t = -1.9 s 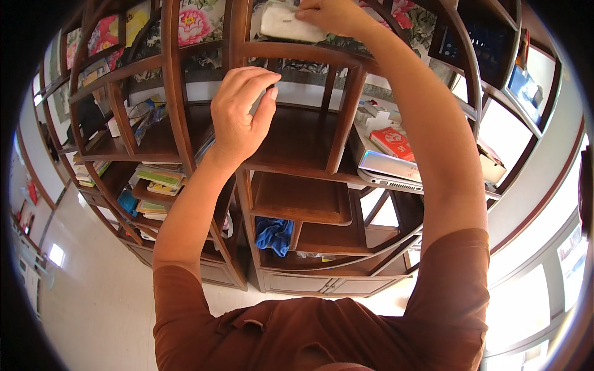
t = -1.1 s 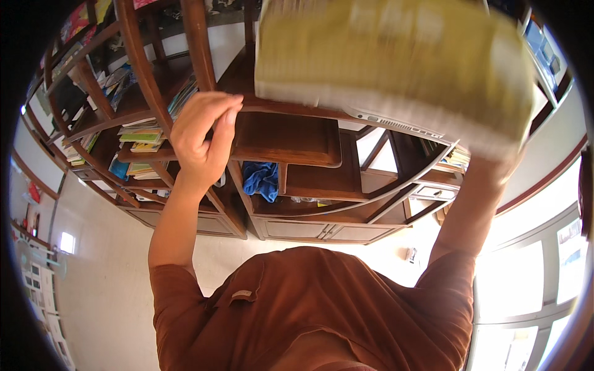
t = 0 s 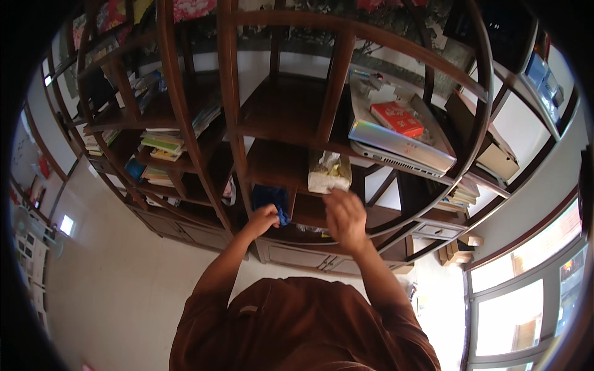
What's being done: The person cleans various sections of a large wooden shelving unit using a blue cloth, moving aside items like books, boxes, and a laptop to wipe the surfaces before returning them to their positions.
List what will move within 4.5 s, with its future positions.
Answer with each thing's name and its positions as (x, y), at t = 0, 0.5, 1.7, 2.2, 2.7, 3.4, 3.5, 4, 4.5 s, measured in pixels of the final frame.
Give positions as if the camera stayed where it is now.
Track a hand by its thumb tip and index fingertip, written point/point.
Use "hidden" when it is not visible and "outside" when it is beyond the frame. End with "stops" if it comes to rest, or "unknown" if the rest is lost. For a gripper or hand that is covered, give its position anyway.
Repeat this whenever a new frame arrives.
blue cloth: (271, 202) (308, 247) outside outside (251, 24) (453, 83) (441, 77) (253, 61) (262, 170)
left hand: (277, 217)/(277, 216) (292, 286)/(289, 282) unknown
right hand: (331, 210)/(328, 193) (280, 246)/(276, 221) unknown

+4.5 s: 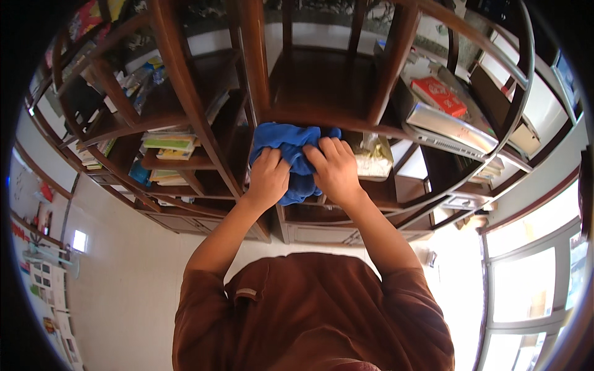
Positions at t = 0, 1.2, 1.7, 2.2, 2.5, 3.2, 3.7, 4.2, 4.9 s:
yellow-green tissue pack: (373, 160) (362, 167) (471, 7) hidden hidden hidden outside stops
blue cloth: (295, 158) (318, 166) (319, 160) (319, 159) (317, 154) (293, 209) (228, 156) (236, 179) (102, 106)
left hand: (287, 166)/(294, 157) (325, 149)/(321, 124) (330, 152)/(320, 126) (327, 156)/(321, 144) (322, 180)/(316, 176) (291, 232)/(278, 189) (218, 176)/(182, 141) (206, 193)/(200, 164) (90, 111)/(76, 97)
right hand: (319, 165)/(309, 149) (370, 192)/(384, 167) (495, 17)/(505, 3) (326, 42)/outside (320, 207)/(328, 184) (291, 217)/(284, 200) (205, 176)/(209, 145) (203, 180)/(217, 159) (184, 158)/(193, 132)

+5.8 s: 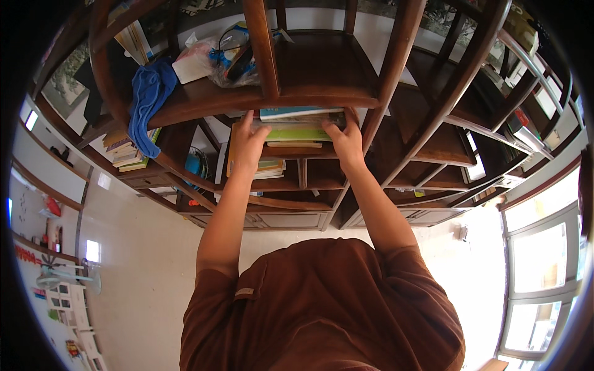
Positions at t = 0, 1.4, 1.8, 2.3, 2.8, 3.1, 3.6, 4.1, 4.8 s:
stack of books with grey-green top cover: (299, 124) (301, 151) (299, 159) (294, 167) (290, 169) (289, 170) (305, 189) (352, 227) (453, 233)
left hand: (269, 126)/(258, 107) (266, 178)/(270, 167) (251, 183)/(258, 170) (256, 188)/(261, 172) (258, 198)/(255, 172) (260, 198)/(261, 170) (274, 230)/(265, 193) (333, 282)/(308, 243) (421, 253)/(417, 216)
right hand: (328, 121)/(342, 101) (360, 178)/(366, 159) (362, 177)/(352, 170) (343, 188)/(348, 168) (329, 192)/(342, 169) (328, 197)/(346, 171) (343, 227)/(354, 189) (393, 263)/(395, 219) (457, 271)/(460, 243)

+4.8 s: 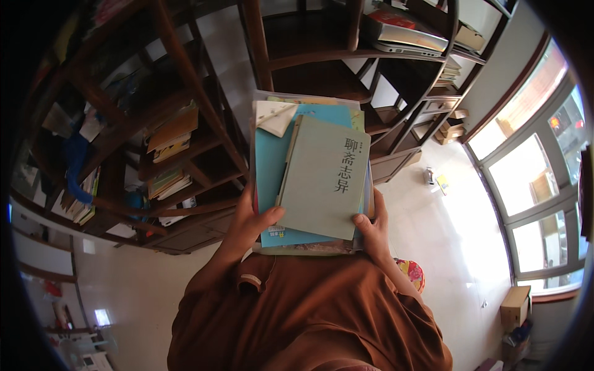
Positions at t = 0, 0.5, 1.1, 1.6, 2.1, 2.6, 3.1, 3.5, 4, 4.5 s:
stack of books with grey-green top cover: (313, 176) (345, 110) (325, 88) (327, 86) (325, 85) (323, 82) (317, 88) stops
left hand: (281, 210)/(274, 175) (318, 119)/(317, 117) (291, 59)/(283, 67) (308, 79)/(283, 76) (316, 106)/(289, 83) (323, 116)/(303, 84) (147, 150)/(139, 150) (144, 118)/(147, 121) (156, 135)/(155, 143) (153, 134)/(150, 143)
right hand: (354, 217)/(364, 185) (380, 127)/(381, 118) (344, 68)/(347, 68) (350, 73)/(353, 67) (341, 95)/(339, 66) (347, 93)/(353, 69) (323, 161)/(320, 150) (282, 186)/(276, 175) (275, 181)/(270, 170) (182, 147)/(186, 114)

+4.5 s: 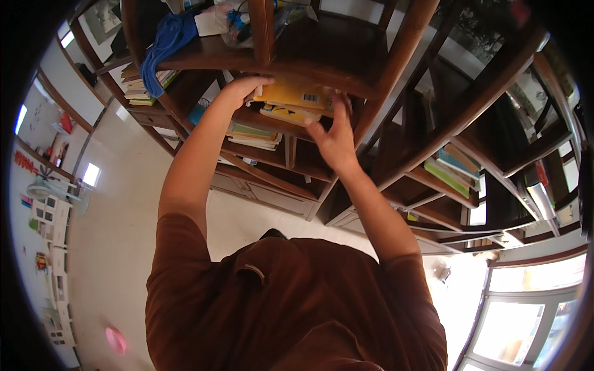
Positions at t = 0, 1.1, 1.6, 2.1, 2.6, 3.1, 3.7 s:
stack of books with yellow top cover: (292, 100) (300, 103) (298, 99) (275, 129) (276, 129) (279, 138) (342, 234)
left hand: (273, 77)/(264, 84) (285, 74)/(274, 87) (282, 77)/(282, 84) (242, 134)/(243, 118) (243, 122)/(247, 110) (243, 152)/(240, 120) (298, 264)/(273, 211)
right hand: (306, 122)/(332, 92) (325, 103)/(345, 91) (333, 92)/(338, 85) (336, 153)/(339, 143) (302, 153)/(325, 132) (293, 167)/(322, 138) (358, 262)/(377, 217)

